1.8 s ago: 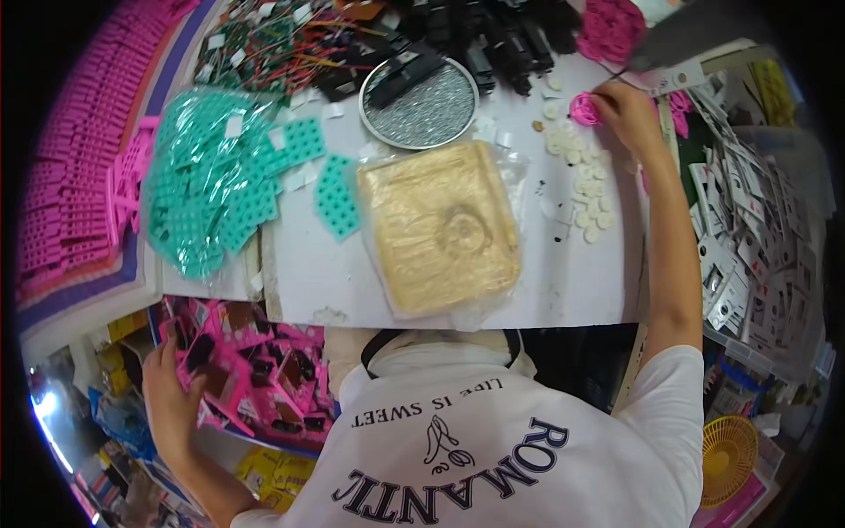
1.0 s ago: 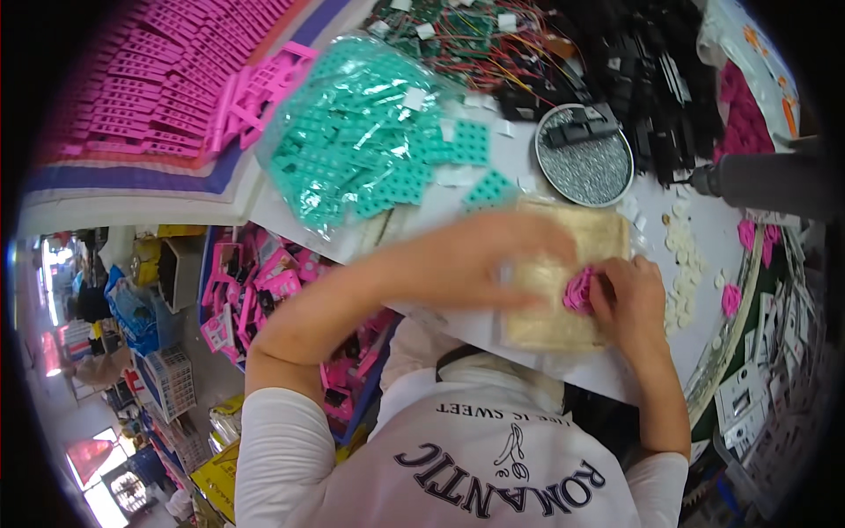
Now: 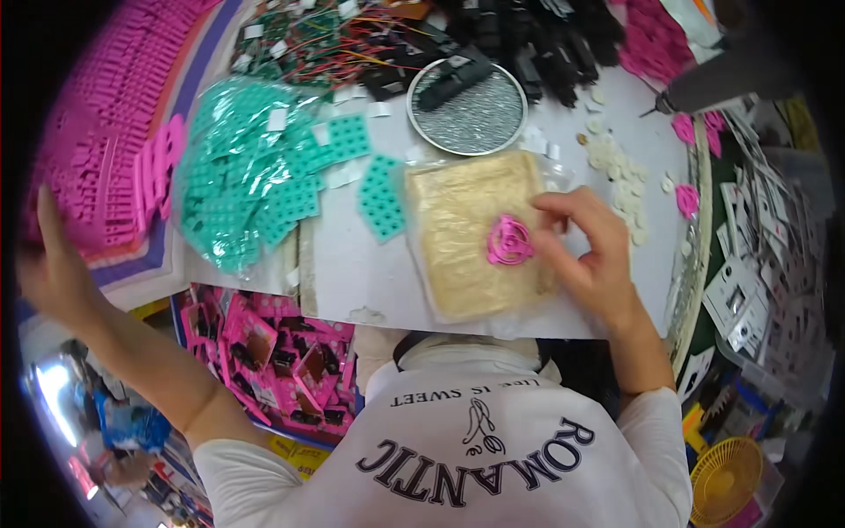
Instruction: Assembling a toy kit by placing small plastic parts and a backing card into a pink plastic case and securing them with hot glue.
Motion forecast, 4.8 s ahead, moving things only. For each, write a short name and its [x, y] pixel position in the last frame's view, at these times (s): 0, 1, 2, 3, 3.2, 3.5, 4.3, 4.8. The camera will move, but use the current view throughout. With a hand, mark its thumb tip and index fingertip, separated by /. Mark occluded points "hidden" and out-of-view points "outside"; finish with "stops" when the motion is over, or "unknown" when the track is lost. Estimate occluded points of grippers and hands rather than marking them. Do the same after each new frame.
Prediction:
pink plastic case frame: [73, 191] [460, 235] [495, 234] [475, 224] [470, 221] [468, 214] [480, 232] [472, 239]
white printed faceplate: hidden [779, 218] [747, 288] [461, 250] [461, 250] [445, 242] [437, 251] [457, 259]
left hand: [65, 184]/[51, 181] [412, 232]/[414, 190] [422, 207]/[453, 192] [471, 274]/[374, 178] [476, 280]/[366, 183] [461, 268]/[345, 173] [405, 246]/[335, 175] [430, 253]/[387, 188]
right hand: [529, 250]/[531, 199] [764, 216]/[775, 201] [766, 324]/[774, 310] [513, 291]/[517, 228] [514, 283]/[516, 225] [504, 322]/[505, 230] [502, 306]/[514, 230] [517, 299]/[506, 241]

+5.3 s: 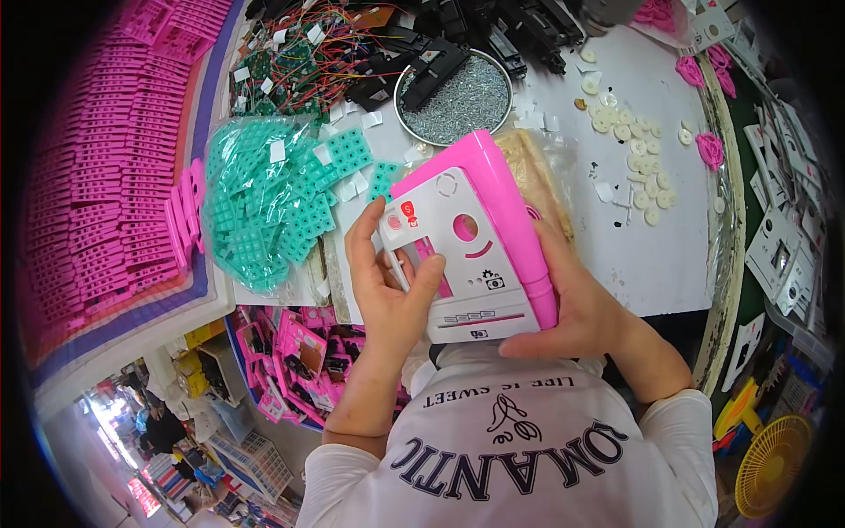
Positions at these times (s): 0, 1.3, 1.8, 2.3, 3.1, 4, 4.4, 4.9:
pink plastic case frame: [478, 231] [487, 235] [519, 218] [492, 230] [491, 223] stops
white printed faceplate: [458, 256] [475, 260] [492, 248] [490, 241] [478, 189] [465, 185] stops
gray electric screwdriver: [610, 11] [610, 11] [610, 11] [610, 11] [610, 11] [610, 11] [610, 11] [522, 24]
left hand: [439, 257]/[382, 200] [386, 247]/[419, 249] [421, 229]/[408, 200] [446, 287]/[458, 263] [483, 270]/[508, 238] [488, 267]/[499, 236] [454, 127]/[446, 116] [461, 103]/[449, 113]
right hand: [506, 331]/[497, 222] [541, 267]/[541, 188] [583, 212]/[567, 166] [562, 251]/[546, 224] [611, 122]/[598, 109] [526, 221]/[531, 215] [558, 174]/[571, 168] outside

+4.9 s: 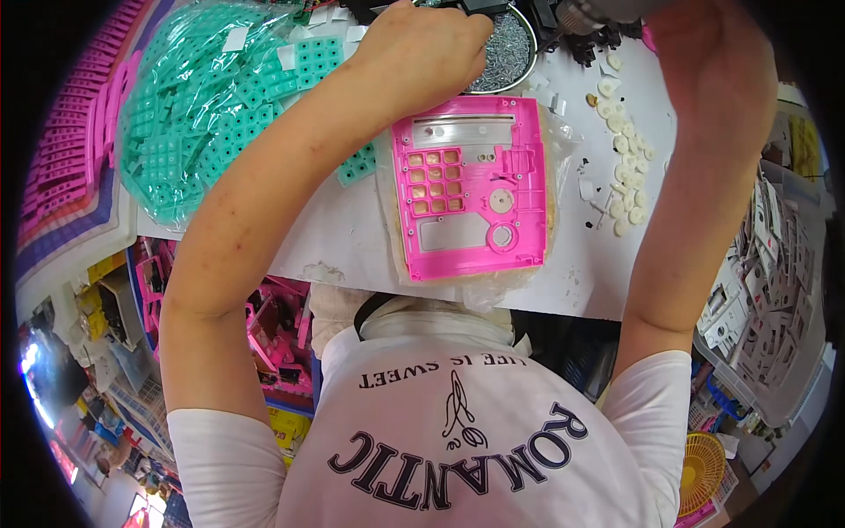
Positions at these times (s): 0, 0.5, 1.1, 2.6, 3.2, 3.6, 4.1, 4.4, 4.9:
gray electric screwdriver: [621, 11] [721, 292] [698, 239] hidden [743, 82] stops
teal rubber keypad: [357, 164] [357, 164] [357, 164] [491, 285] [438, 181] stops
left hand: [477, 49]/[456, 55] [502, 226]/[505, 218] [485, 237]/[492, 214] [426, 292]/[428, 262] [346, 242]/[344, 222] [353, 224]/[350, 207] outside outside/[201, 4] [208, 30]/[189, 27]

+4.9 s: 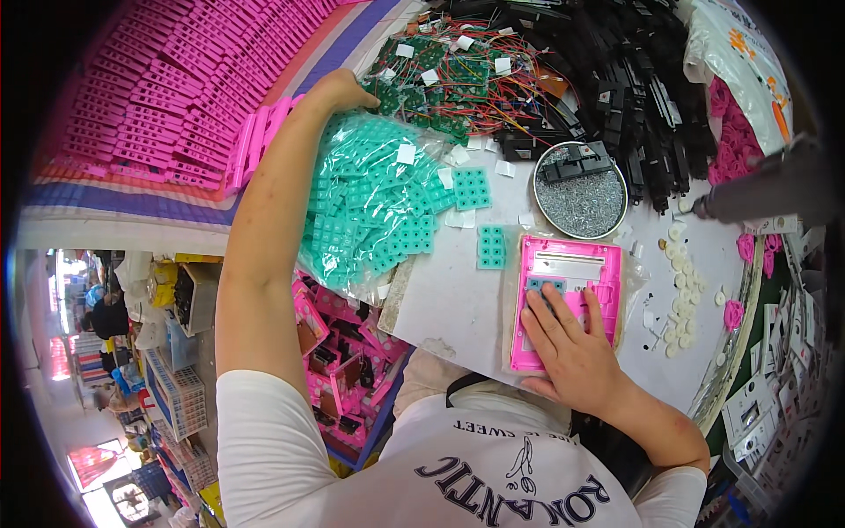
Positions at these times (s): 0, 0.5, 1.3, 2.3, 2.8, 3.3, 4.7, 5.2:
circuit board with wires: [380, 92] [379, 3] [543, 299] [533, 304] [522, 311] [467, 319] [473, 366] [496, 369]
left hand: [373, 107]/[353, 95] [372, 24]/[361, 21] [528, 294]/[550, 267] [510, 290]/[532, 296] [483, 294]/[513, 296] [464, 313]/[475, 326] [474, 379]/[492, 328] [494, 380]/[518, 325]
right hand: [529, 384]/[531, 315] [544, 373]/[543, 312] [578, 303]/[563, 272] [602, 326]/[592, 312] [595, 359]/[582, 347] [507, 379]/[506, 355] [548, 374]/[534, 351] [548, 375]/[522, 350]

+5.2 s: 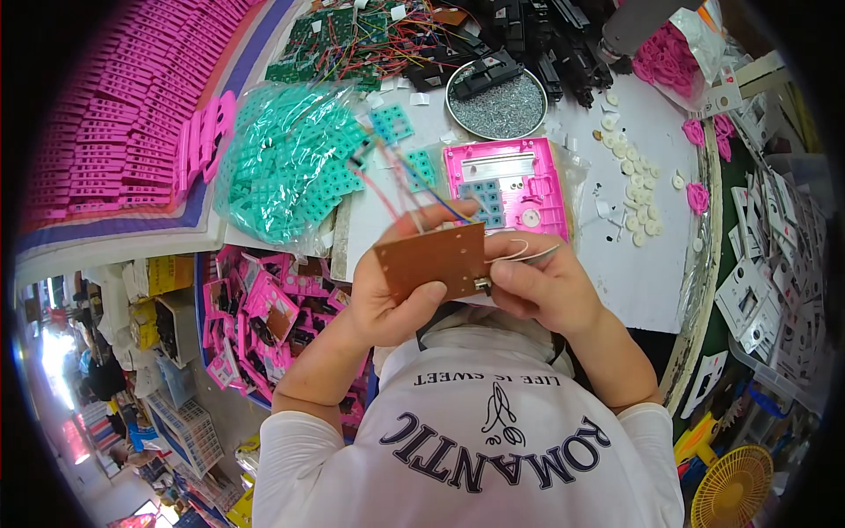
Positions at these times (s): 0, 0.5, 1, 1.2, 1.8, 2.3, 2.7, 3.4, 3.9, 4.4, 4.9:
gray electric screwdriver: [640, 21] [640, 21] [640, 21] [640, 21] [640, 21] [640, 21] [640, 21] [669, 124] [641, 158] [621, 148] [628, 164]
circuit board with wires: [433, 264] [455, 276] [514, 234] [491, 205] [485, 202] [485, 203] [484, 200] [488, 196] [488, 196] [487, 204] [485, 205]
left hand: [437, 279]/[448, 219] [451, 296]/[480, 287] [489, 330]/[500, 268] [488, 331]/[489, 259] [477, 287]/[478, 230] [466, 281]/[473, 233] [511, 109]/[500, 104] [517, 181]/[519, 177] [508, 215]/[503, 210] [484, 236]/[479, 234] [496, 232]/[495, 222]
right hand: [495, 264]/[462, 247] [649, 333]/[647, 313] [524, 224]/[521, 216] [496, 194]/[496, 183] [498, 187]/[504, 158] [488, 269]/[491, 213] [495, 264]/[496, 212] [640, 114]/[602, 62] [578, 171]/[566, 122] [501, 165]/[518, 148] [568, 186]/[545, 144]

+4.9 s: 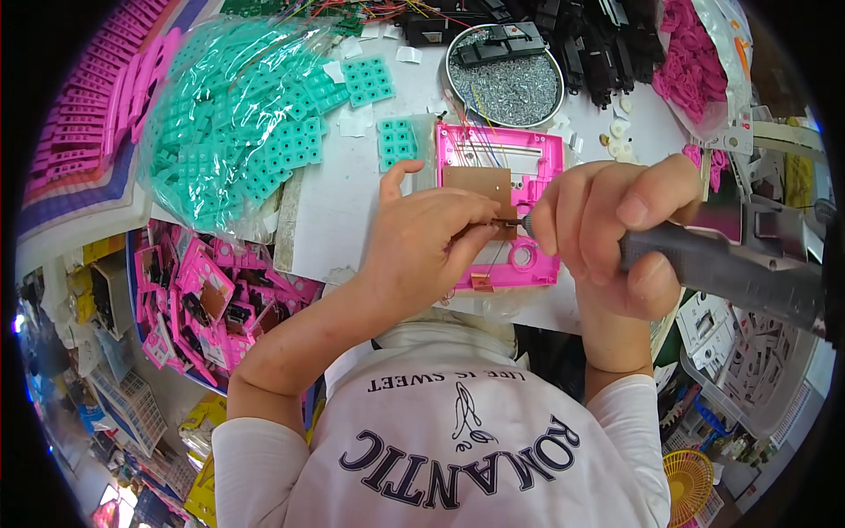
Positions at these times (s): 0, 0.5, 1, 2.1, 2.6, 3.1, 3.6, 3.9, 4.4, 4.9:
gray electric screwdriver: [720, 268] [687, 249] [642, 308] [660, 238] [668, 238] [627, 183] [728, 75] stops
left hand: [483, 234]/[485, 224] [495, 105]/[500, 101] [495, 68]/[489, 73] [452, 217]/[447, 214] [455, 222]/[445, 182] [455, 285]/[448, 257] [463, 292]/[475, 279] [450, 253]/[457, 245] [459, 253]/[458, 244] [460, 243]/[461, 236]
right hand: [664, 284]/[638, 200] [593, 261]/[586, 197] [486, 275]/[512, 248] [566, 256]/[541, 172] [549, 226]/[533, 155] [437, 187]/[454, 149] [608, 203]/[635, 162] [484, 248]/[471, 228] [480, 242]/[481, 233] [482, 235]/[480, 233]

